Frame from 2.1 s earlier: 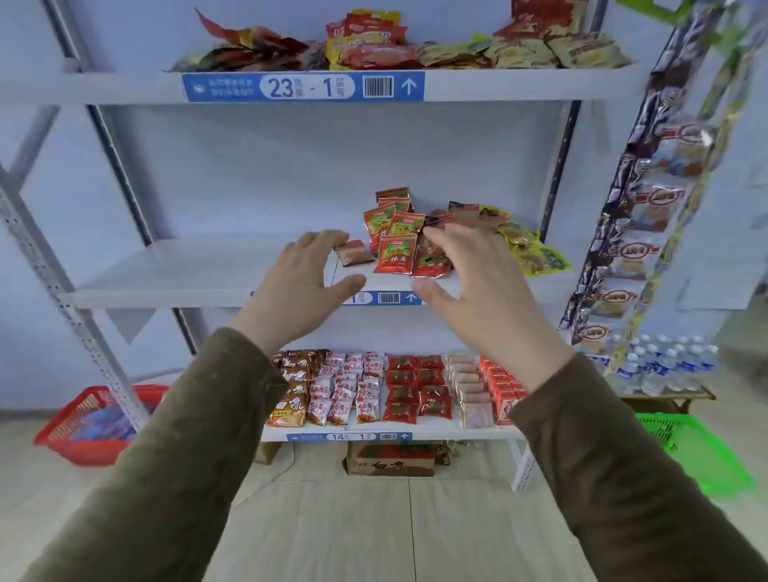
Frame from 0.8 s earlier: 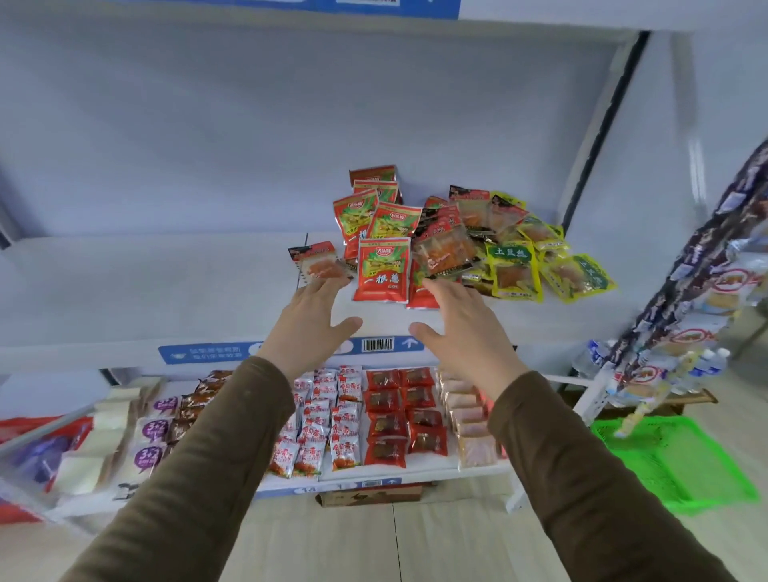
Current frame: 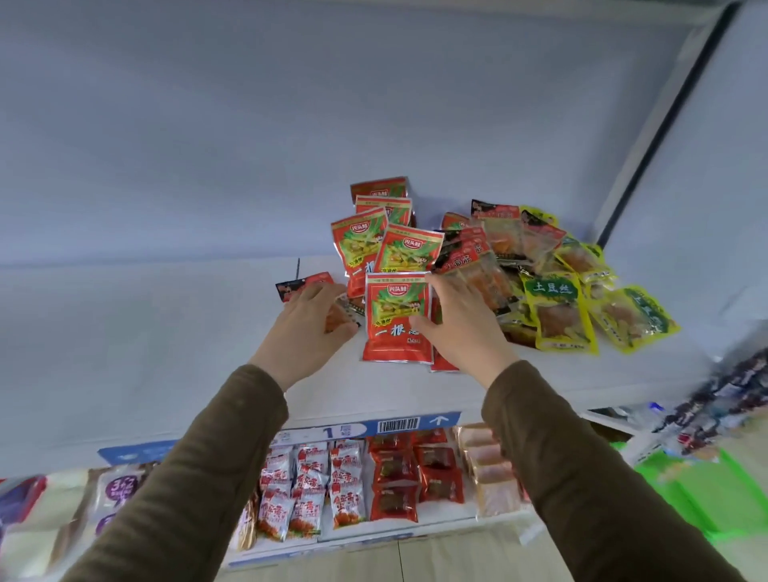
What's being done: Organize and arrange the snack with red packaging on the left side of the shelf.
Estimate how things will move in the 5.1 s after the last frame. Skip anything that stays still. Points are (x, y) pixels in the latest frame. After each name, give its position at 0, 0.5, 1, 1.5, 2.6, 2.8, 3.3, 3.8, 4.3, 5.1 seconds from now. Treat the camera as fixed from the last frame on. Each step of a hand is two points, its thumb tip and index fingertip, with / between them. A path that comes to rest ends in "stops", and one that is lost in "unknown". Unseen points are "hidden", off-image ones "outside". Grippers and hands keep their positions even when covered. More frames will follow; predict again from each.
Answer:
stack of red snack packets: (394, 286) (397, 290) (394, 290) (386, 277) (385, 267) (384, 261) (328, 274) (326, 270) (315, 269) (209, 263)
left hand: (354, 321)/(344, 287) (386, 298)/(368, 264) (386, 275)/(355, 244) (374, 246)/(329, 227) (376, 240)/(365, 234) (389, 249)/(379, 247) (329, 266)/(327, 269) (329, 258)/(322, 261) (320, 259)/(310, 260) (171, 235)/(198, 247)
right hand: (408, 313)/(425, 274) (420, 293)/(451, 240) (407, 288)/(447, 223) (408, 255)/(418, 226) (397, 225)/(399, 218) (394, 217)/(397, 212) (404, 207)/(412, 208) (362, 250)/(400, 201) (376, 220)/(392, 182) (260, 243)/(248, 232)

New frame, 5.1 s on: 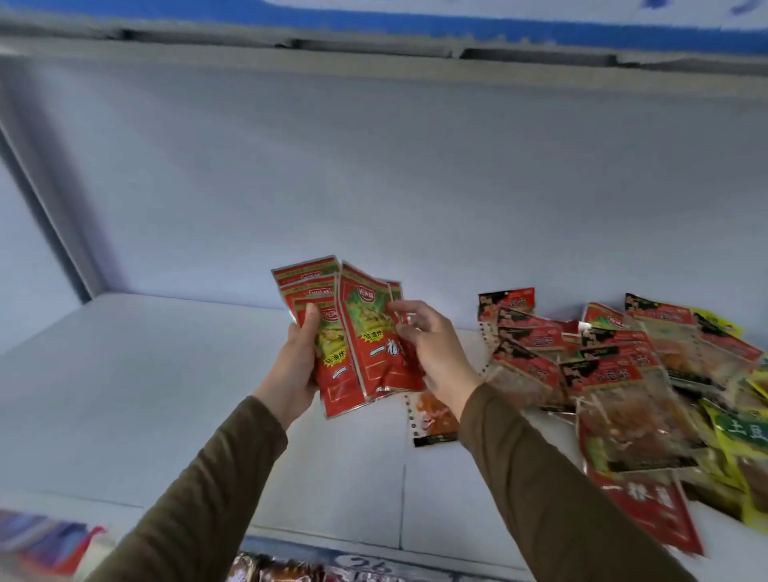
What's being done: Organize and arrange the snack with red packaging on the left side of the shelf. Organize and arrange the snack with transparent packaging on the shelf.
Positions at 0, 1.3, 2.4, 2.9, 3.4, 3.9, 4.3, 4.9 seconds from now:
stack of red snack packets: (348, 338) (189, 331) (129, 335) (127, 340) (120, 353) (112, 309) stops
left hand: (318, 304)/(333, 313) (135, 319)/(148, 317) (60, 303)/(56, 286) (58, 296)/(45, 278) (58, 304)/(43, 278) (142, 316)/(139, 276) (322, 383)/(317, 333) (420, 399)/(410, 351)
right hand: (397, 321)/(388, 308) (147, 304)/(182, 292) (61, 301)/(96, 300) (62, 301)/(108, 297) (72, 307)/(132, 299) (153, 318)/(191, 288) (338, 383)/(364, 345) (458, 396)/(476, 370)

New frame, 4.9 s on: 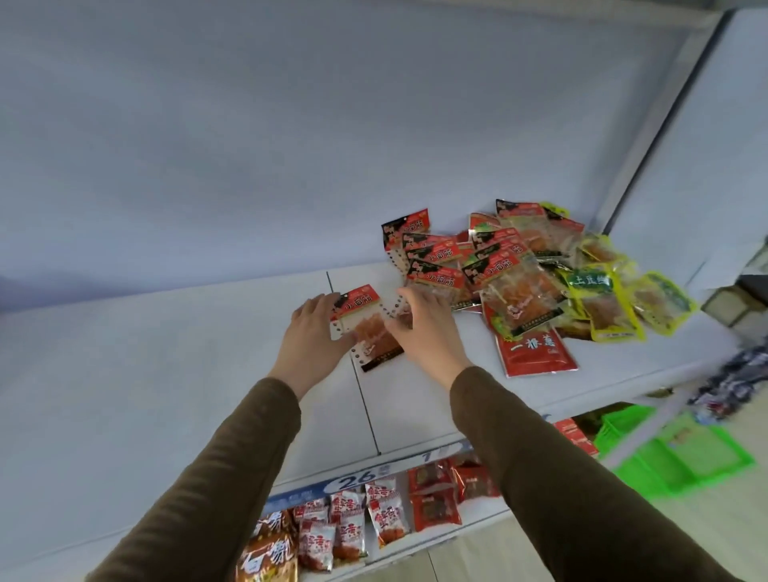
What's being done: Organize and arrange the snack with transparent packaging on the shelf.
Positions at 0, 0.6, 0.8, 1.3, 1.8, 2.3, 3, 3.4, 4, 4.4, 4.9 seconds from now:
stack of transparent snack packets: (367, 328) (373, 320) (373, 320) (415, 294) (447, 300) (456, 315) (467, 278) (474, 278) (407, 313) (391, 317) (396, 305)
left hand: (358, 330)/(335, 291) (394, 318)/(340, 267) (390, 320)/(323, 275) (430, 285)/(405, 280) (462, 287)/(450, 284) (460, 304)/(458, 295) (445, 273)/(455, 274) (483, 243)/(481, 256) (438, 305)/(417, 302) (423, 308)/(399, 307) (424, 295)/(404, 297)
right hand: (391, 317)/(400, 291) (429, 309)/(449, 250) (432, 299)/(444, 243) (449, 251)/(443, 249) (517, 244)/(519, 225) (502, 291)/(529, 220) (519, 253)/(497, 244) (483, 263)/(476, 246) (453, 249)/(453, 229) (426, 272)/(432, 237) (470, 190)/(465, 191)

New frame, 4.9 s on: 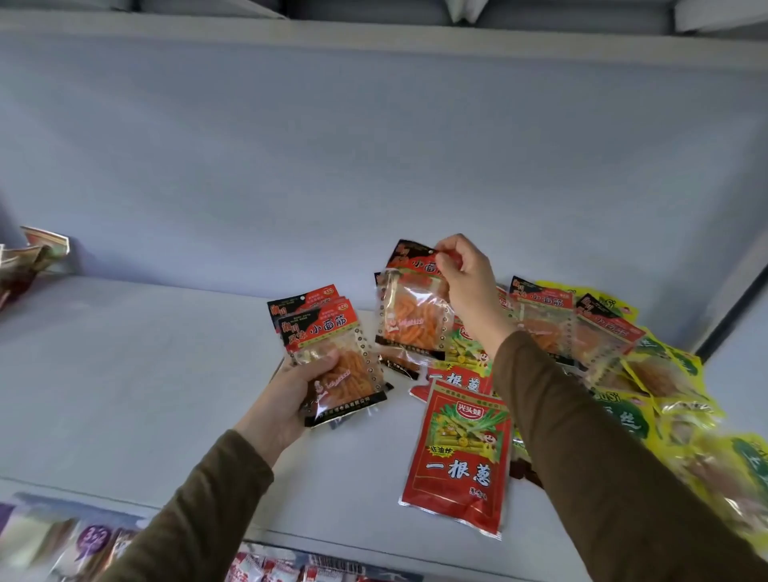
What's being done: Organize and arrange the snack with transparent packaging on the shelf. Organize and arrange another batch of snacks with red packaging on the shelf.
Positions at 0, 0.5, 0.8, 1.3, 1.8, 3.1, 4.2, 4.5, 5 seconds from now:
stack of transparent snack packets: (332, 360) (337, 368) (363, 373) (324, 370) (190, 356) (89, 298) (80, 297) stops
left hand: (342, 358)/(340, 354) (349, 371)/(350, 367) (332, 344)/(361, 372) (322, 362)/(331, 360) (136, 335)/(164, 336) (26, 293)/(24, 264) (48, 299)/(55, 264) (115, 323)/(130, 286) (269, 399)/(279, 347)
right hand: (441, 255)/(432, 254) (402, 273)/(394, 274) (383, 309)/(376, 310) (332, 305)/(359, 304) (128, 336)/(187, 342) (40, 279)/(61, 265) (68, 303)/(104, 276) (131, 329)/(165, 296) (288, 402)/(317, 357)

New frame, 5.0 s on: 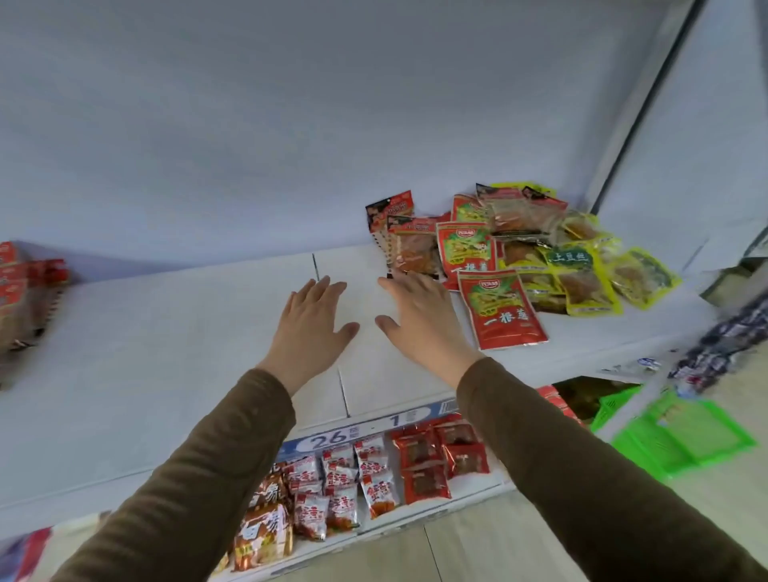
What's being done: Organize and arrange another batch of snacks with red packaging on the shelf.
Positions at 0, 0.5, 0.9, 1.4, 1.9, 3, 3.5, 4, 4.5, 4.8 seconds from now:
second stack of red snack packets: (500, 308) (500, 308) (500, 308) (506, 307) (489, 307) (484, 241) (479, 243) (477, 225) (463, 232) (459, 236)
left hand: (355, 319)/(340, 279) (437, 300)/(419, 262) (477, 278)/(457, 245) (502, 269)/(467, 227) (482, 285)/(440, 239) (486, 218)/(466, 214) (481, 225)/(461, 224) (450, 220)/(444, 229) (437, 225)/(432, 237) (442, 227)/(430, 241)
right hand: (378, 313)/(383, 274) (451, 293)/(454, 261) (484, 270)/(484, 240) (521, 261)/(509, 225) (496, 285)/(489, 229) (498, 244)/(493, 218) (498, 245)/(494, 210) (493, 212)/(482, 185) (472, 221)/(469, 204) (466, 223)/(465, 208)

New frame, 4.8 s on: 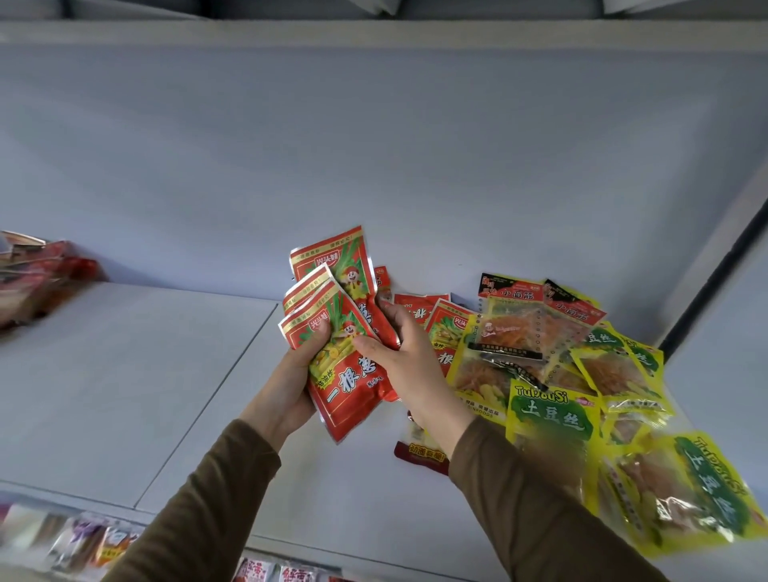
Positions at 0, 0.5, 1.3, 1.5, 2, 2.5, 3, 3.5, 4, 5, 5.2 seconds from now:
second stack of red snack packets: (340, 342) (342, 338) (346, 338) (343, 349) (307, 364) (315, 362) (320, 360) (336, 354) (365, 368) (212, 364) (106, 379)
left hand: (334, 324)/(348, 331) (347, 331)/(328, 315) (312, 327)/(312, 319) (314, 321)/(327, 327) (310, 359)/(305, 356) (317, 358)/(311, 354) (320, 354)/(313, 352) (336, 347)/(329, 345) (322, 327)/(357, 348) (197, 365)/(208, 354) (88, 380)/(118, 369)
right hand: (353, 328)/(370, 309) (354, 332)/(368, 311) (372, 331)/(378, 319) (363, 337)/(369, 326) (349, 325)/(345, 331) (435, 318)/(449, 294) (437, 274)/(438, 275) (434, 227)/(443, 235) (363, 314)/(378, 319) (217, 343)/(232, 343) (104, 363)/(137, 352)

